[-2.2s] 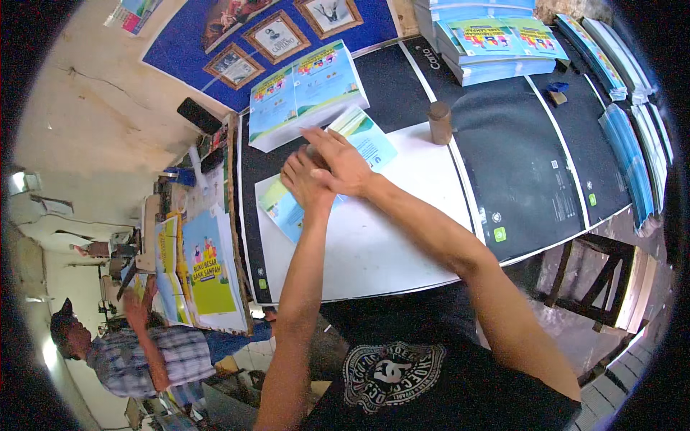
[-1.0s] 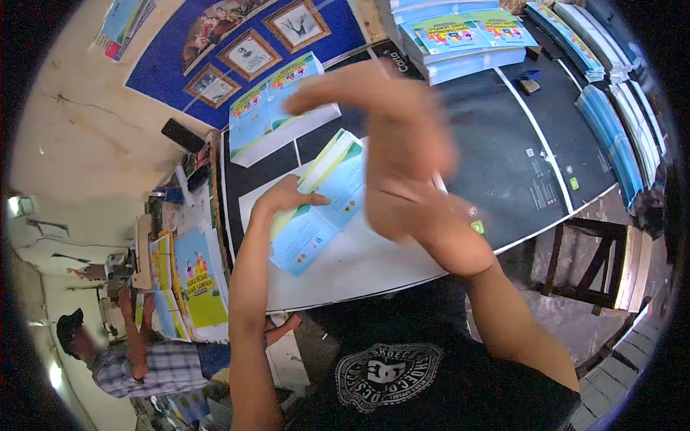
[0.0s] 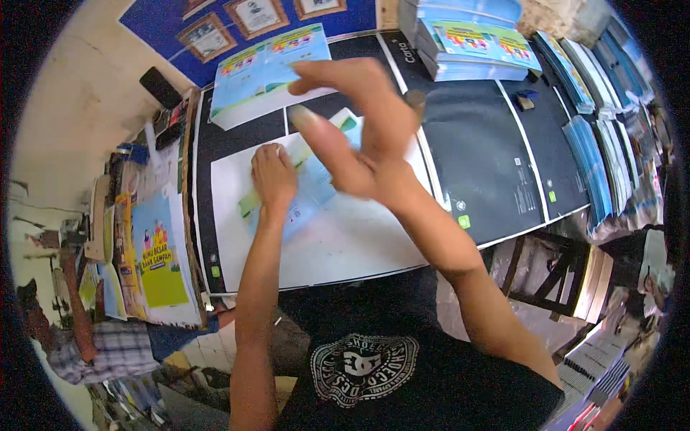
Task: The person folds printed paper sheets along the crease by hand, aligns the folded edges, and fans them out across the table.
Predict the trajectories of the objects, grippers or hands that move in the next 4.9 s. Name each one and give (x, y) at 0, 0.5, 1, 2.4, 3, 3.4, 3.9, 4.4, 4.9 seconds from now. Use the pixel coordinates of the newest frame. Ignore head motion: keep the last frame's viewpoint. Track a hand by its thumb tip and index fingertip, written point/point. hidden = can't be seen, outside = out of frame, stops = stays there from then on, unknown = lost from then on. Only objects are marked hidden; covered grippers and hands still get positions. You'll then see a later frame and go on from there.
bundle of folded blue and green printed sheets: (304, 181) (298, 173) (300, 174) (290, 172) (292, 170) (288, 171) (287, 171) (283, 168) (286, 164)
left hand: (283, 151)/(277, 147) (295, 157)/(281, 149) (294, 160)/(282, 157) unknown
right hand: (288, 130)/(299, 70) (272, 170)/(270, 141) (266, 190)/(256, 140) (304, 155)/(298, 92) (323, 150)/(317, 93) (300, 171)/(275, 79) (275, 167)/(267, 142) (263, 166)/(254, 140) (259, 204)/(247, 159)

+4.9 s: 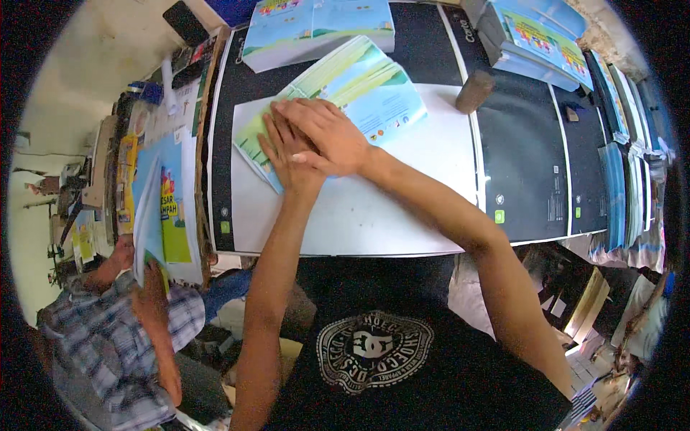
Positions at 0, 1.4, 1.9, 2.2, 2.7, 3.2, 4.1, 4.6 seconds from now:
bundle of folded blue and green printed sheets: (329, 116) (322, 114) (328, 114) (321, 118) (317, 121) (316, 112) (319, 121) (317, 118)
left hand: (323, 135)/(290, 106) (345, 130)/(318, 95) (344, 116)/(319, 93) (337, 118)/(314, 95) (337, 116)/(313, 94) (338, 110)/(313, 89) (266, 135)/(220, 114) (315, 94)/(256, 54)
right hand: (294, 157)/(287, 104) (317, 151)/(308, 91) (339, 143)/(329, 73) (333, 112)/(330, 62) (349, 107)/(347, 58) (349, 105)/(341, 64) (351, 102)/(343, 68) unknown

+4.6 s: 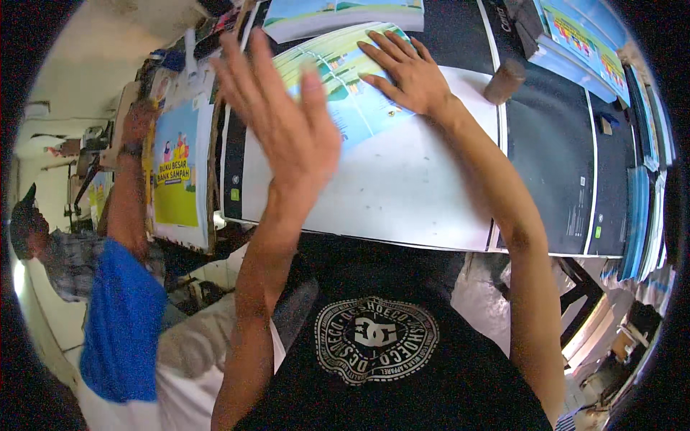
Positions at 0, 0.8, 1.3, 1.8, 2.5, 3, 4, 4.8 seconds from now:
bundle of folded blue and green printed sheets: (332, 95) (328, 92) (325, 90) (340, 81) (351, 132) (477, 87) (423, 135) (381, 173)
left hand: (318, 70)/(257, 29) (405, 83)/(374, 47) (296, 113)/(265, 96) (245, 47)/(207, 33) (371, 137)/(361, 119) (423, 180)/(426, 153) (389, 205)/(385, 178) (364, 167)/(379, 158)

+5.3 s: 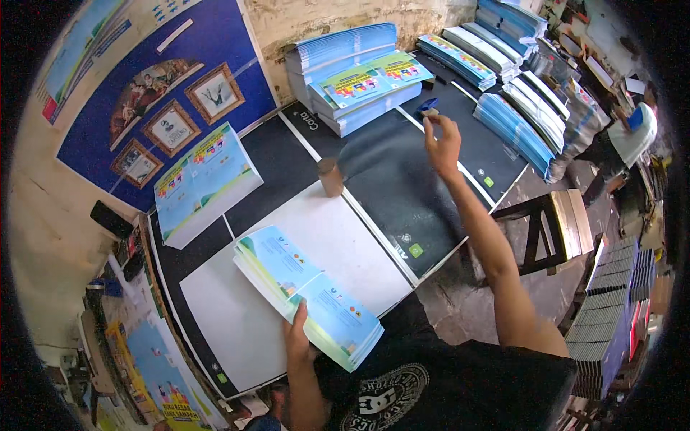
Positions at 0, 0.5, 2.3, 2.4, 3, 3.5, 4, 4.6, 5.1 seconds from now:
bundle of folded blue and green printed sheets: (307, 293) (305, 298) (314, 299) (312, 300) (313, 299) (310, 295) (285, 293) (281, 286) (285, 291)
left hand: (304, 302)/(298, 290) (299, 312)/(294, 301) (304, 321)/(316, 308) (304, 320)/(316, 308) (302, 320)/(321, 309) (297, 320)/(315, 308) (275, 315)/(297, 307) (272, 310)/(294, 298) (275, 309)/(299, 297)
right hand: (426, 123)/(430, 114) (420, 127)/(428, 114) (329, 314)/(329, 283) (329, 315)/(328, 285) (331, 314)/(329, 293) (328, 307)/(325, 290) (301, 299)/(299, 286) (275, 268)/(282, 260) (288, 258)/(285, 256)

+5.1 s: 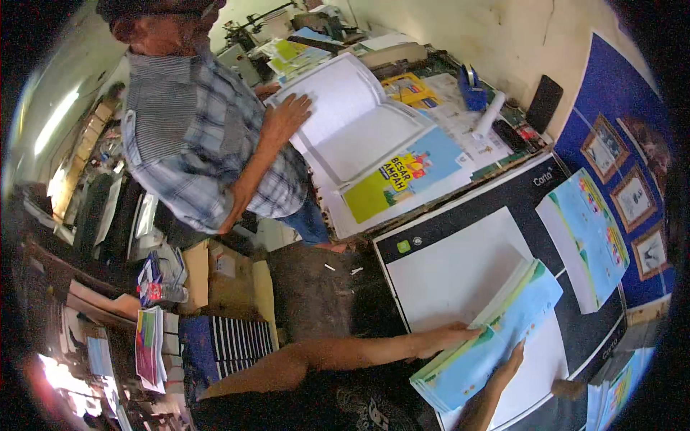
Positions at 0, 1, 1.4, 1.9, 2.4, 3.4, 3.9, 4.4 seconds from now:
bundle of folded blue and green printed sheets: (491, 334) (499, 336) (498, 332) (500, 330) (478, 332) (495, 352) (491, 346) (480, 342)
left hand: (483, 330)/(483, 349) (485, 334)/(491, 345) (484, 326)/(492, 338) (485, 327)/(492, 341) (463, 330)/(464, 349) (474, 354)/(475, 368) (474, 348)/(469, 366) (474, 338)/(470, 356)
right hand: (521, 343)/(517, 329) (510, 341)/(513, 332) (507, 334)/(511, 327) (513, 336)/(516, 332) (498, 343)/(487, 328) (513, 369)/(501, 343) (513, 364)/(502, 335) (505, 343)/(487, 327)

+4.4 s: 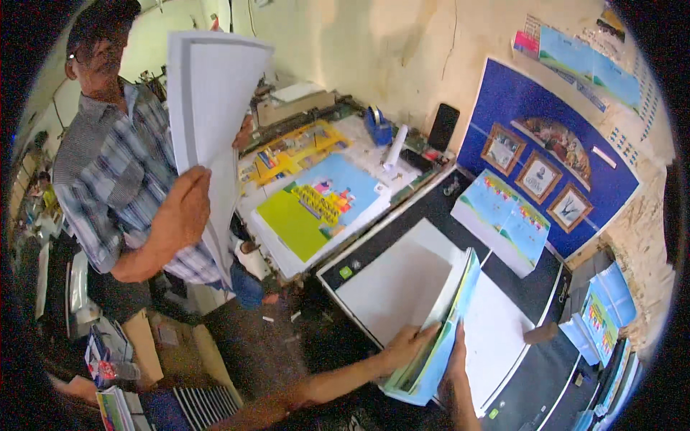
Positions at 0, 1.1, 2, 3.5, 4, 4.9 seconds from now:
bundle of folded blue and green printed sheets: (442, 329) (431, 324) (423, 320) (420, 322) stops
left hand: (437, 324)/(440, 342) (414, 322)/(417, 337) (403, 314)/(418, 327) (395, 316)/(404, 327) (396, 315)/(399, 327) (389, 315)/(395, 326)
right hand: (464, 322)/(442, 317) (445, 321)/(440, 325) (433, 322)/(432, 324) (421, 329)/(420, 326) (428, 325)/(420, 326) (430, 323)/(422, 328)

